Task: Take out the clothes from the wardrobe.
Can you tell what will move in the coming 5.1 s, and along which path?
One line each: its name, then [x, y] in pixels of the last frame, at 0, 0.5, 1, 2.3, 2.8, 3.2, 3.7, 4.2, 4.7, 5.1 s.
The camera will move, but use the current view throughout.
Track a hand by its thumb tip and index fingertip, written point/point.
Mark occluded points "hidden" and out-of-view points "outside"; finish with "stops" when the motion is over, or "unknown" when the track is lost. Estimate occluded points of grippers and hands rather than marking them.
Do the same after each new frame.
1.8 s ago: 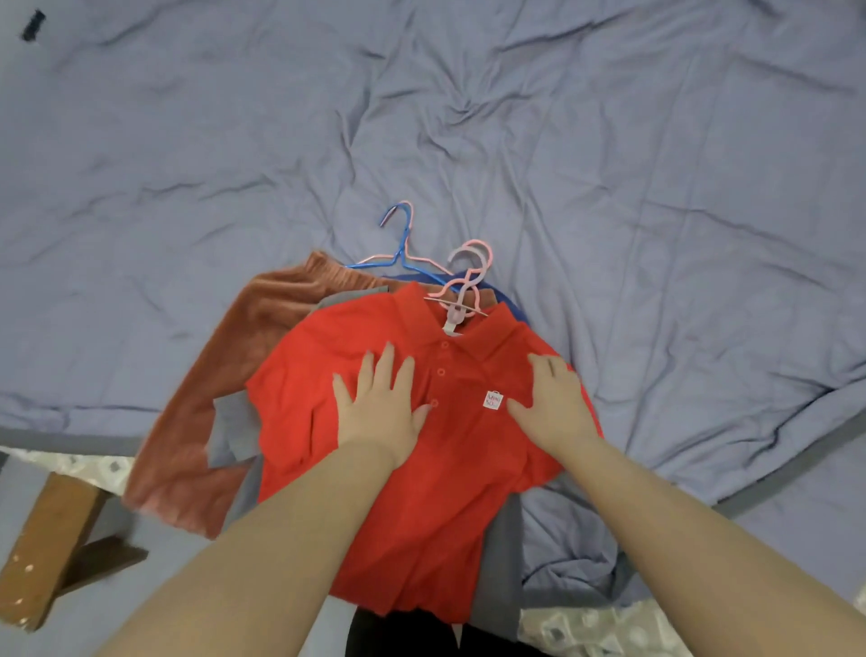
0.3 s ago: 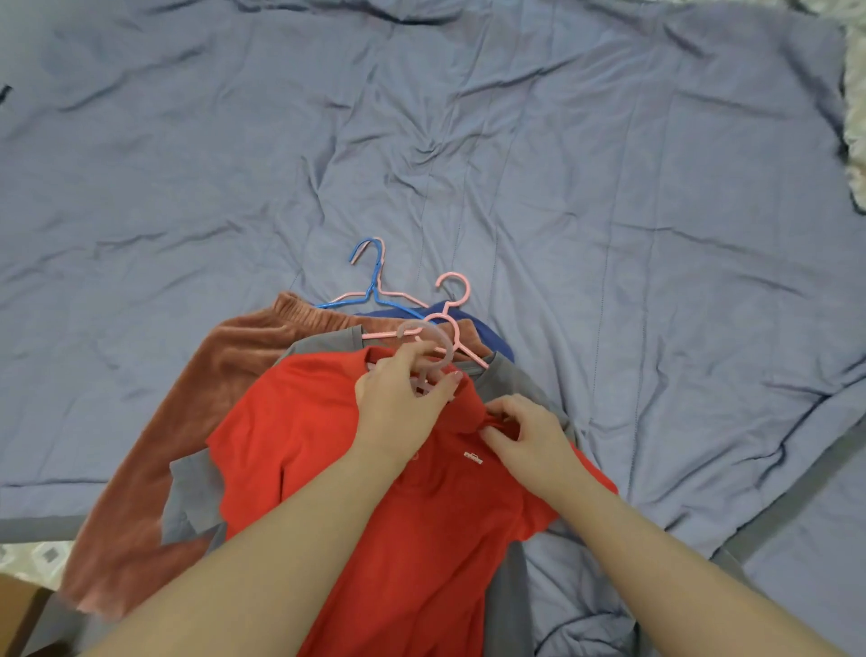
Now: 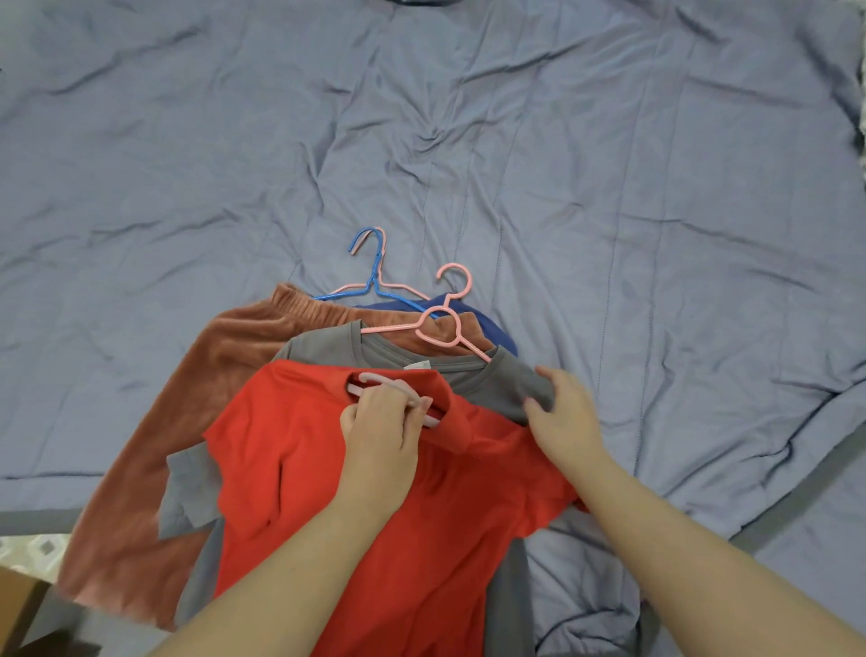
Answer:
red polo shirt on hanger: [392, 501] [384, 507] [385, 511] [339, 547] outside outside hidden hidden hidden hidden
grey top on pink hanger: [480, 382] [463, 380] [466, 417] [517, 481] [394, 603] outside hidden hidden hidden hidden
left hand: [424, 398]/[423, 416] [443, 387]/[437, 371] [464, 355]/[463, 352] [401, 491]/[376, 508] outside unknown
right hand: [528, 402]/[534, 375] [487, 378]/[488, 376] [484, 434]/[467, 428] [422, 528]/[399, 536] outside unknown

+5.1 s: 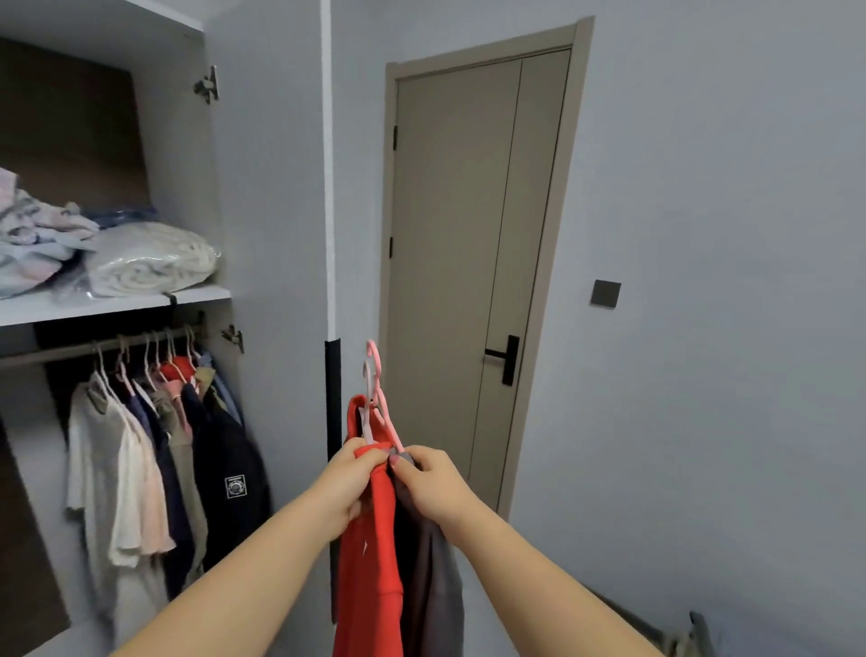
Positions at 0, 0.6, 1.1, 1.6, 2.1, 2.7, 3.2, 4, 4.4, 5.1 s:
red polo shirt on hanger: [371, 555] [99, 506] [20, 510] [70, 435] [68, 423] [43, 425] [55, 429] [84, 431] [88, 415] hidden
grey top on pink hanger: [433, 576] [199, 515] [124, 514] [138, 446] [125, 430] [98, 436] [106, 441] [120, 442] [120, 442] hidden
left hand: [392, 452]/[392, 453] [169, 426]/[169, 426] [79, 439]/[88, 437] [83, 395]/[85, 395] [61, 388]/[64, 383] [62, 391]/[63, 387] [79, 391]/[84, 389] [115, 405]/[102, 412] [233, 414]/[228, 418] [517, 539]/[512, 545]
right hand: [391, 454]/[390, 478] [166, 424]/[174, 449] [97, 429]/[99, 450] [104, 395]/[100, 406] [90, 381]/[83, 385] [82, 388]/[77, 389] [98, 390]/[97, 396] [162, 392]/[155, 396] [246, 401]/[242, 412] [556, 556]/[553, 569]

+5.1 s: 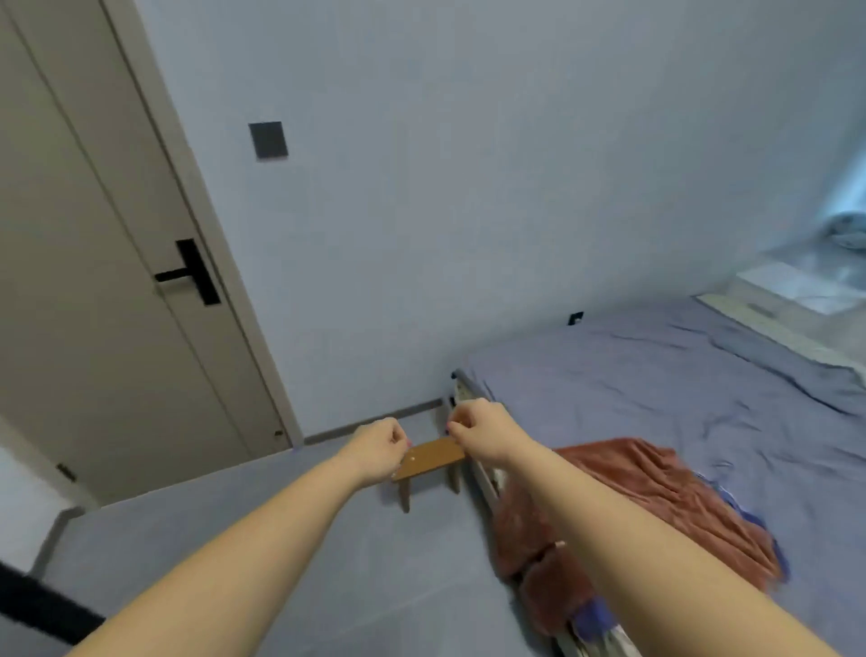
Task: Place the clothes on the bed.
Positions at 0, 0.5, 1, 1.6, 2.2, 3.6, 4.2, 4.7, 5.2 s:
brown velvet pants on blue hanger: [622, 508] [622, 508] [622, 508] [622, 508] [622, 508] [618, 530] [620, 505] [631, 480] [589, 447]
blue pants on pink hanger: [593, 619] [593, 619] [593, 619] [593, 619] [593, 619] [683, 597] [668, 591] [730, 487] [707, 416]
left hand: [406, 440]/[405, 449] [600, 424]/[587, 425] [666, 435]/[655, 430] [737, 426]/[731, 418] [719, 454]/[716, 445] [686, 499]/[683, 493] [719, 501]/[718, 506] [698, 422]/[700, 428] [610, 354]/[616, 360]
right hand: [450, 422]/[452, 433] [682, 455]/[681, 468] [765, 493]/[764, 507] outside [798, 504]/[808, 511] [732, 521]/[746, 529] [714, 517]/[709, 508] [734, 441]/[729, 446] [692, 344]/[688, 353]

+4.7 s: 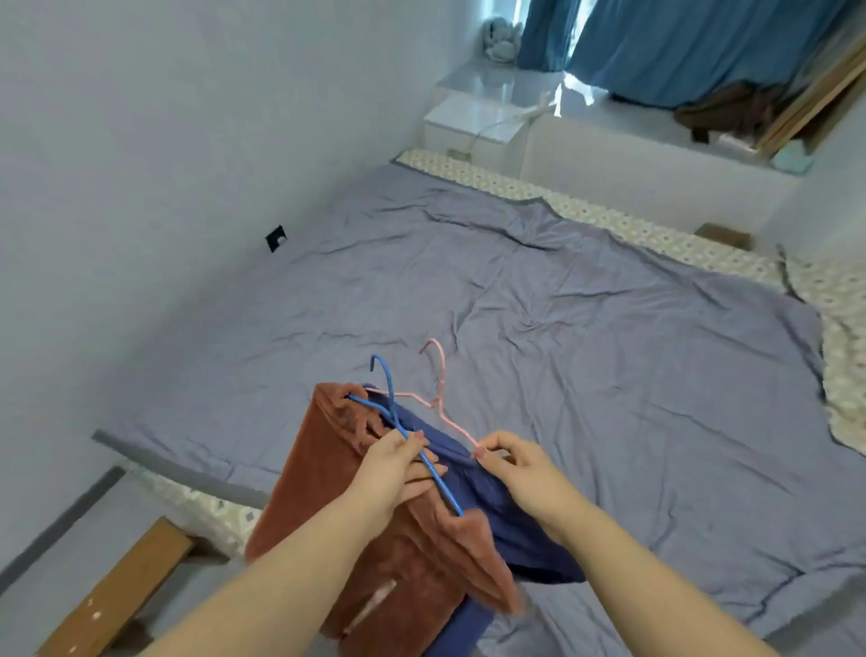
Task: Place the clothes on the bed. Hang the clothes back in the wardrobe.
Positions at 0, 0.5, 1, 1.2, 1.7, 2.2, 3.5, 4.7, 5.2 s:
brown velvet pants on blue hanger: [379, 542] [260, 617] outside outside hidden hidden hidden hidden hidden
blue pants on pink hanger: [494, 522] [381, 548] outside outside hidden hidden hidden hidden hidden
left hand: [423, 433]/[428, 444] outside unknown
right hand: [476, 452]/[472, 465] [267, 485]/[274, 514] unknown

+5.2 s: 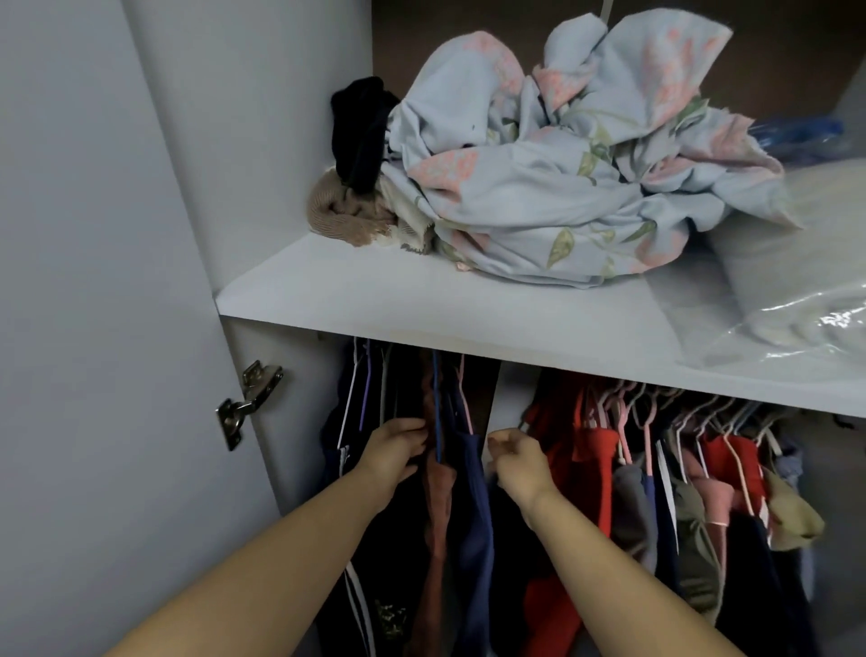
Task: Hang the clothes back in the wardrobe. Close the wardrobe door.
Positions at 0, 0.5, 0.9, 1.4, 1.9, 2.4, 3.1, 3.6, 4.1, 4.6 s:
light grey wardrobe door without handle: [108, 352] [108, 352] [108, 352] [108, 352] [108, 352] [108, 352] [193, 413] [274, 410] [373, 399] [359, 407]
left hand: [424, 436]/[427, 424] [438, 502]/[445, 501] [437, 600]/[432, 551] outside outside unknown
right hand: [493, 443]/[482, 443] [521, 518]/[515, 525] [557, 622]/[574, 604] outside outside outside outside outside unknown

